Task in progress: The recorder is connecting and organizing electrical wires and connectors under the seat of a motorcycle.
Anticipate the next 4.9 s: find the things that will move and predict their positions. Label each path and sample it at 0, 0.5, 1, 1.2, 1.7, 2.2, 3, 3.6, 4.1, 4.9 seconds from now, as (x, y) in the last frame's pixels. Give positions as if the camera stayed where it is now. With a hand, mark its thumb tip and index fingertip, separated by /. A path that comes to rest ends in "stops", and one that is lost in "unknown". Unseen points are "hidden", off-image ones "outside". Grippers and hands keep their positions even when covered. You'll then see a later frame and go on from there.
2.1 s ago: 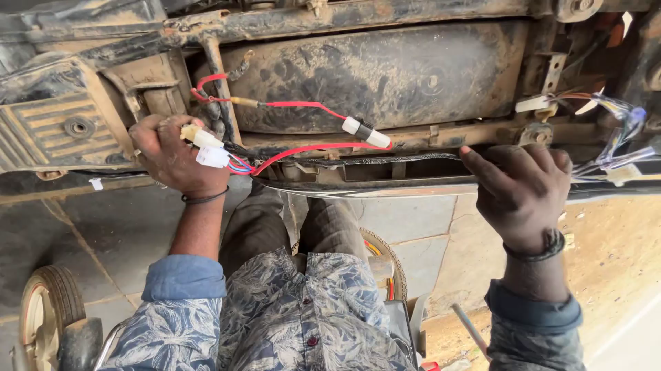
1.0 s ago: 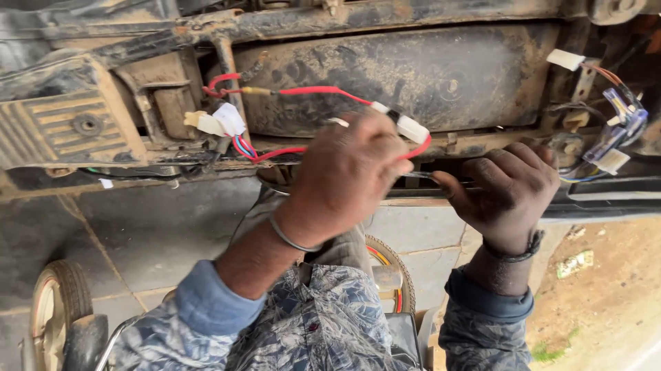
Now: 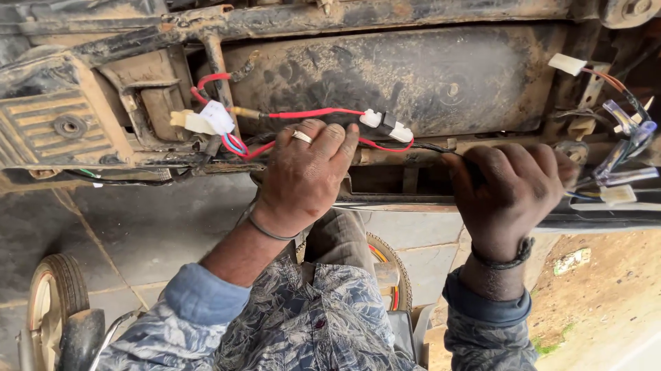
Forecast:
red wire with white fuse holder and connectors: (315, 112) (304, 121) (312, 134) (297, 135) (362, 149) (320, 148) (329, 136) (318, 132) (326, 127) (329, 134)
black wiring harness with purple terminals and white plugs: (622, 149) (624, 149) (583, 184) (577, 178) (563, 179) (569, 173) (567, 175) (542, 165) (541, 162) (461, 193)
left hand: (347, 158)/(355, 130) (349, 158)/(363, 142) (362, 169)/(370, 140) (351, 176)/(355, 146) (319, 178)/(315, 163) (221, 91)/(228, 86) (247, 43)/(240, 45) (163, 44)/(153, 51) (33, 175)/(59, 162) (183, 175)/(160, 173)
right hand: (449, 156)/(470, 164) (474, 151)/(490, 151) (392, 149)/(368, 121) (397, 151)/(365, 133) (397, 154)/(371, 137) (401, 149)/(370, 135) (405, 155)/(374, 133) (400, 141)/(368, 127) (399, 134)/(371, 125) (381, 138)/(369, 132)

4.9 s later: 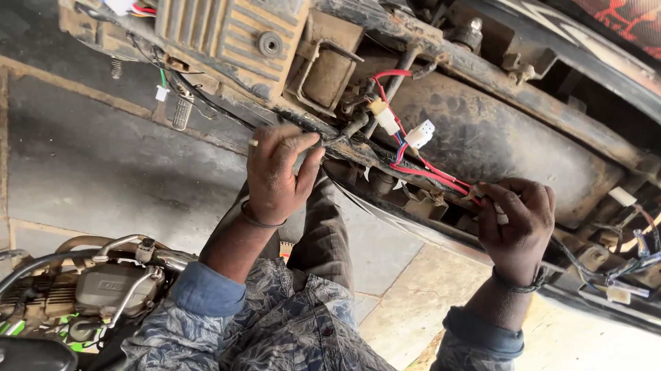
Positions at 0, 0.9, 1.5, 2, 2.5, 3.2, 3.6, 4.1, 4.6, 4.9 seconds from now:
red wire with white fuse holder and connectors: (432, 172) (420, 165) (430, 143) (419, 144) (419, 149) (437, 153) (442, 156) (442, 159) (446, 155) (448, 156)
black wiring harness with purple terminals and white plugs: (625, 270) (608, 268) hidden hidden (587, 268) (630, 275) (636, 280) (639, 275) (650, 266) (657, 265)
left hand: (320, 146)/(312, 136) (372, 89)/(368, 86) unknown
right hand: (486, 198)/(485, 189) (482, 193)/(482, 186) (486, 192)/(490, 169) (483, 181)/(478, 162) (473, 177)/(473, 164) (492, 181)/(487, 172) (490, 185)/(490, 175) stops

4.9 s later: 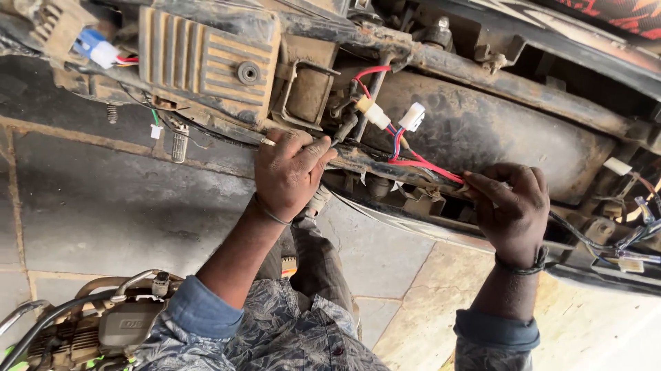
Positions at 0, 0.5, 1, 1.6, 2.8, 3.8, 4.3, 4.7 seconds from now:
red wire with white fuse holder and connectors: (426, 164) (426, 165) (425, 167) (427, 162) (429, 150) (408, 142) (375, 145) (395, 174)
black wiring harness with purple terminals and white plugs: (632, 239) (627, 239) (614, 250) (604, 240) (624, 245) (649, 255) (621, 248) (605, 252)
left hand: (336, 155)/(328, 138) (334, 159)/(318, 133) (240, 157)/(261, 157) (341, 166)/(334, 155) (431, 188)/(443, 181) (438, 185)/(487, 157) (430, 189)/(438, 174) (385, 165)/(381, 156)
right hand: (471, 186)/(470, 172) (469, 188)/(470, 175) (470, 190)/(472, 178) (481, 178)/(479, 170) (517, 183)/(518, 168) (476, 207)/(481, 188) (474, 195)/(472, 179) (467, 197)/(461, 183)

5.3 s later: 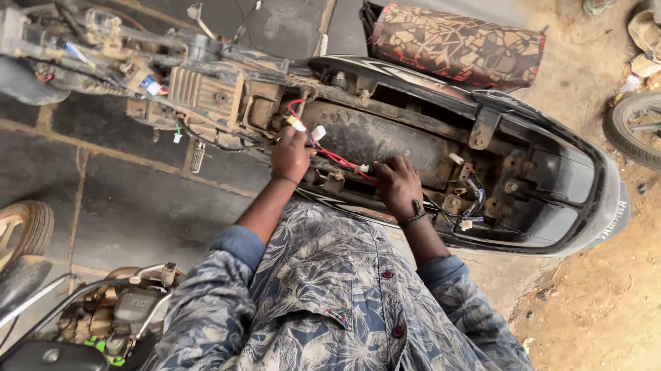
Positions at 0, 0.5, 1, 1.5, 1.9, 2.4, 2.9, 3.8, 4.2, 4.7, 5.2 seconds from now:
red wire with white fuse holder and connectors: (335, 158) (334, 159) (335, 158) (336, 156) (335, 156) (354, 154) (322, 152) stops
black wiring harness with purple terminals and white plugs: (475, 202) (473, 199) (475, 198) (473, 199) (474, 199) (487, 199) (487, 199) (476, 181) (486, 173) (467, 236) (516, 244)
left hand: (314, 151)/(306, 142) (299, 164)/(306, 146) (302, 147)/(302, 148) (309, 146)/(308, 149) (311, 152)/(306, 152) (344, 147)/(340, 148) (424, 163)/(430, 163) (481, 189)/(481, 181) (495, 183)/(508, 174) (486, 256)/(500, 257) (515, 250)/(519, 245)
right hand: (381, 174)/(374, 166) (379, 171)/(374, 164) (379, 170)/(375, 164) (380, 169)/(374, 162) (379, 171)/(377, 160) (390, 200)/(391, 190) (522, 236)/(527, 229) (462, 208)/(479, 203) (440, 198)/(443, 189) (424, 204)/(435, 196) (425, 216)/(428, 213)

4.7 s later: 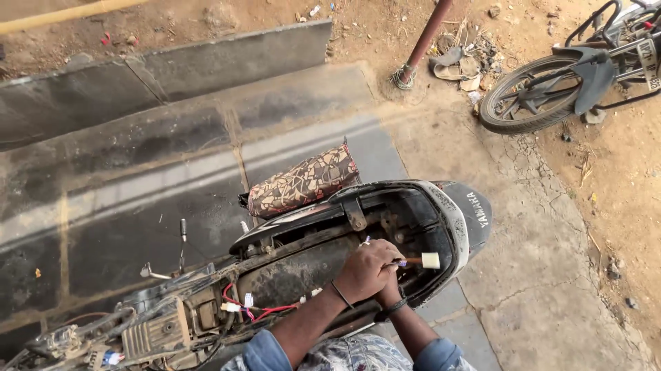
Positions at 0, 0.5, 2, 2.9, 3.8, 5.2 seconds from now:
black wiring harness with purple terminals and white plugs: (393, 261) (394, 243) (322, 235) (319, 229) (322, 216) (326, 222)
left hand: (392, 266)/(399, 259) (396, 248)/(400, 241) (358, 251)/(351, 244) (357, 242)/(355, 237) (361, 225)/(358, 223) (360, 226)/(362, 228)
right hand: (363, 263)/(366, 251) (367, 271)/(368, 267) (401, 253)/(399, 245) (382, 237)/(377, 224) (368, 267)/(363, 262) (350, 269)/(344, 256)

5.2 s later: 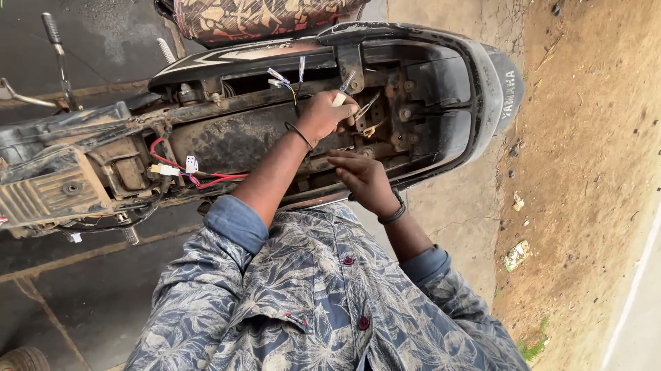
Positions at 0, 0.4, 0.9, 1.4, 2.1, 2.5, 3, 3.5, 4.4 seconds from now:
black wiring harness with purple terminals and white plugs: (305, 91) (303, 91) (295, 88) (320, 90) (313, 94) (315, 94) (314, 86) stops
left hand: (356, 108)/(356, 110) (370, 114)/(361, 107) (354, 108)/(344, 106) (340, 94)/(359, 82) (350, 135)/(355, 124) (356, 140)/(356, 130) (326, 140)/(327, 132) (277, 110)/(279, 99) (267, 113)/(260, 109)
right hand: (341, 167)/(335, 149) (376, 133)/(374, 121) (384, 130)/(379, 126) (379, 129)/(375, 109) (379, 132)/(374, 104) (375, 129)/(373, 118) (382, 131)/(374, 117) (383, 129)/(379, 120) (384, 140)/(383, 136)

